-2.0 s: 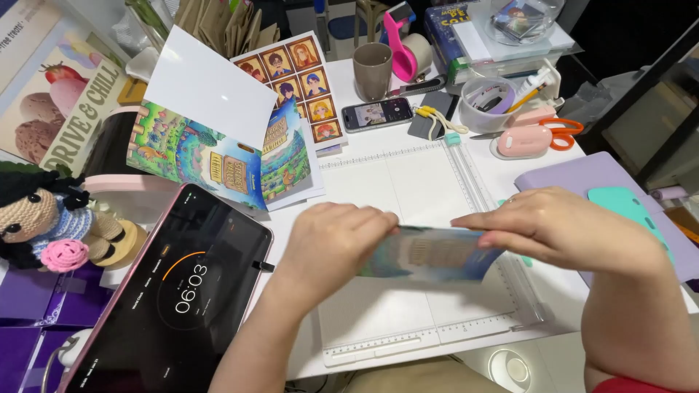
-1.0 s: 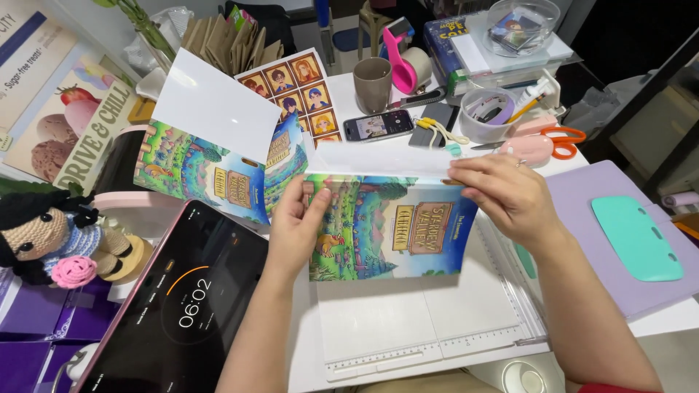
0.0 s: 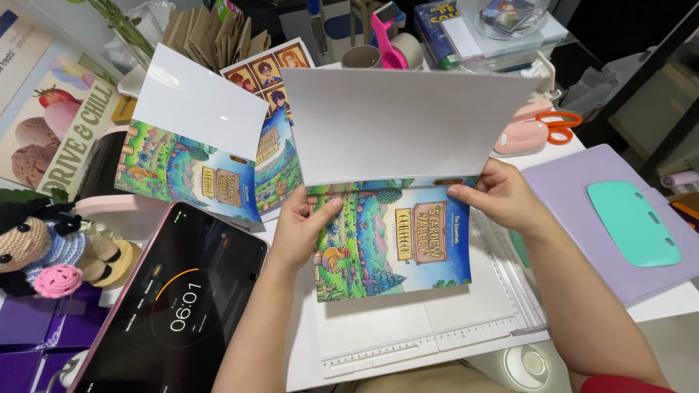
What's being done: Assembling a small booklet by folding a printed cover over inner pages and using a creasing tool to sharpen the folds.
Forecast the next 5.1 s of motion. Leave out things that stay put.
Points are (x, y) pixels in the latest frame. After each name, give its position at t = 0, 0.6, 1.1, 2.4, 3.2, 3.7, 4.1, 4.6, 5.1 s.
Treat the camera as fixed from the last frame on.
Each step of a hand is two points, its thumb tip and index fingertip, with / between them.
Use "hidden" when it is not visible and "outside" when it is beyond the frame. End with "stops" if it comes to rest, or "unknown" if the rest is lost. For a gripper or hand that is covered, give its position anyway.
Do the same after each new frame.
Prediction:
Stardew Valley printed booklet cover: (393, 188) (394, 184) (437, 128) (397, 206) (421, 291) (423, 293) (391, 238) (378, 230) (376, 232)
left hand: (342, 201)/(340, 184) (345, 202)/(344, 193) (350, 199)/(311, 168) (335, 214)/(339, 194) (438, 241)/(417, 226) (441, 236)/(440, 211) (464, 247)/(435, 224) (455, 227)/(430, 217) (449, 230)/(428, 209)
right hand: (446, 191)/(445, 174) (448, 190)/(444, 163) (472, 166)/(518, 121) (453, 202)/(448, 183) (443, 245)/(432, 236) (474, 231)/(465, 220) (479, 229)/(468, 225) (464, 244)/(447, 213) (458, 228)/(452, 213)

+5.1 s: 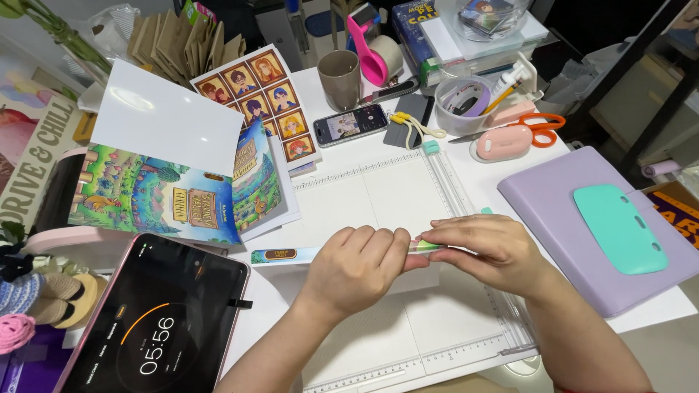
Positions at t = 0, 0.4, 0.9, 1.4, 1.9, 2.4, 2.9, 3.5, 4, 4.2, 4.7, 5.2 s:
Stardew Valley printed booklet cover: (349, 262) (365, 259) (389, 254) (394, 257) (404, 250) (415, 236) (429, 233) (434, 239) (428, 271) (427, 275) (423, 282) (401, 277)
left hand: (426, 259)/(403, 236) (424, 261)/(399, 213) (414, 253)/(389, 233) (413, 260)/(393, 237) (401, 247)/(389, 234) (390, 249)/(387, 221) (400, 251)/(405, 243) (404, 267)/(422, 259) (405, 261)/(406, 255) (399, 255)/(411, 251) (408, 270)/(406, 253) (380, 259)/(387, 258)
right hand: (436, 253)/(428, 239) (439, 239)/(433, 230) (424, 244)/(421, 229) (426, 245)/(424, 240) (420, 237)/(416, 227) (454, 218)/(450, 216) (429, 237)/(425, 236) (438, 253)/(428, 250) (437, 249)/(427, 250) (440, 247)/(432, 247) (435, 246)/(424, 248) (414, 263)/(408, 253)

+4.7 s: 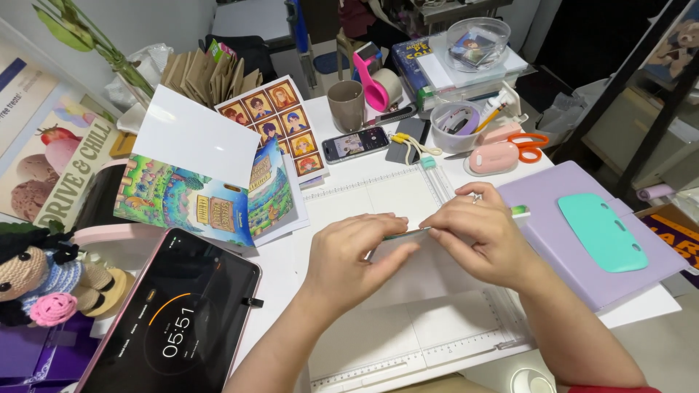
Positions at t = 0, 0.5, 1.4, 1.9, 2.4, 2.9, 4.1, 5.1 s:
Stardew Valley printed booklet cover: (424, 257) (404, 252) (379, 267) (376, 264) (373, 245) (385, 232) (391, 167) (373, 207)
left hand: (410, 244)/(408, 228) (386, 237)/(392, 235) (325, 209)/(319, 213) (340, 202)/(333, 185) (409, 255)/(387, 254) (375, 242)/(369, 240) (334, 201)/(330, 184) (310, 204)/(320, 196)
right hand: (433, 228)/(424, 231) (416, 241)/(410, 233) (467, 245)/(475, 255) (474, 244)/(450, 229) (447, 251)/(451, 247) (447, 228)/(441, 220) (384, 255)/(388, 263) (413, 234)/(415, 179)

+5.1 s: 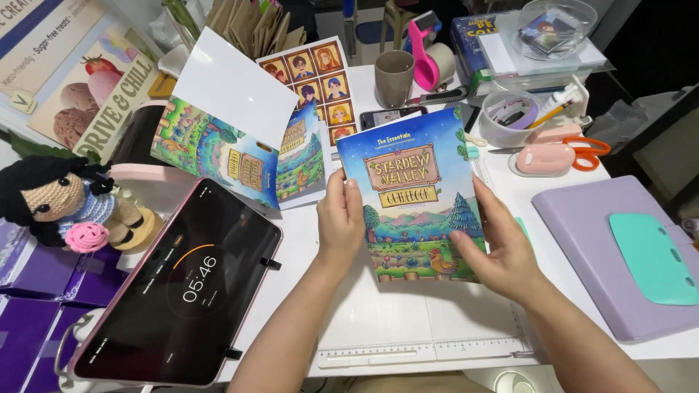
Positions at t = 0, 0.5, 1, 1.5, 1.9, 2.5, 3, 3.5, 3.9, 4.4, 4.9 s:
Stardew Valley printed booklet cover: (413, 199) (390, 207) (383, 202) (392, 192) (357, 197) (329, 196) (330, 198) (324, 198) (355, 167) (384, 165) (408, 172)
left hand: (346, 184)/(356, 177) (349, 179)/(353, 183) (341, 181)/(343, 166) (338, 179)/(346, 180) (314, 177)/(326, 186) (299, 171)/(315, 158) (304, 205)/(318, 194) (326, 188)/(341, 180) (335, 185)/(350, 180) (337, 171)/(352, 169) (340, 171)/(349, 183)
right hand: (453, 234)/(469, 176) (420, 279)/(422, 212) (407, 269)/(404, 200) (360, 280)/(348, 218) (320, 279)/(301, 226) (414, 202)/(418, 142) (394, 205)/(409, 142) (387, 202)/(402, 153) (418, 179)/(455, 125) (408, 187)/(428, 141) (439, 183)/(439, 132)

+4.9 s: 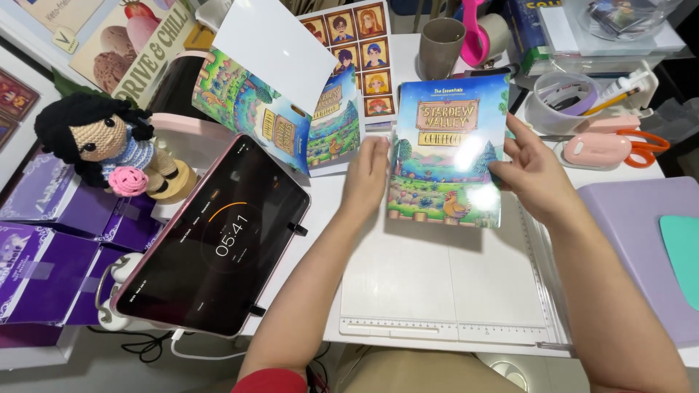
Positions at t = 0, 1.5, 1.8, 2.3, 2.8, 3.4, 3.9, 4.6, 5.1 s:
Stardew Valley printed booklet cover: (448, 151) (325, 119) stops
Stardew Valley printed booklet cover: (262, 82) (262, 82) (255, 81) (270, 90) (402, 119) (456, 258) (459, 248) (442, 251) (438, 253)
teal plastic creasing tool: (577, 229) (577, 229) (577, 229) (577, 229) (577, 229) (577, 229) (595, 237) (628, 223) (618, 220)
left hand: (382, 141)/(389, 155) (284, 156)/(300, 173) (250, 124)/(251, 126) (338, 159)/(332, 162) (348, 152)/(334, 123) (378, 247)/(367, 203) (559, 316)/(561, 237) (530, 304)/(525, 221) (527, 303)/(523, 220)
right hand: (490, 163)/(496, 108) (252, 158)/(243, 119) (270, 132)/(253, 109) (222, 87)/(206, 92) (441, 58)/(426, 50) (598, 230)/(589, 214) (585, 261)/(592, 224) (558, 229)/(571, 215) (542, 226)/(554, 203)

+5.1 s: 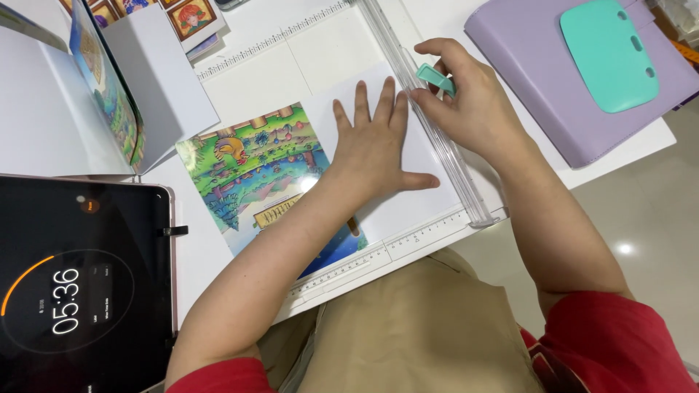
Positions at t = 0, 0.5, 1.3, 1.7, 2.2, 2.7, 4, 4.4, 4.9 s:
Stardew Valley printed booklet cover: (328, 177) (332, 175) (327, 171) (306, 170) (296, 174) (302, 178) (323, 164) stops
teal plastic creasing tool: (437, 80) (458, 88) (402, 206) (389, 212) (384, 214) (386, 217) (404, 209) stops
left hand: (436, 185)/(401, 91) (447, 183)/(413, 89) (396, 112)/(392, 68) (319, 240)/(309, 152) (267, 289)/(266, 227) (255, 295)/(260, 236) (356, 248)/(338, 174) (349, 249)/(348, 180) (351, 246)/(350, 182)
right hand: (414, 93)/(417, 55) (437, 105)/(443, 73) (396, 199)/(377, 211) (385, 206)/(366, 209) (381, 207)/(368, 208) (386, 210)/(369, 213) (398, 200)/(381, 209) stops

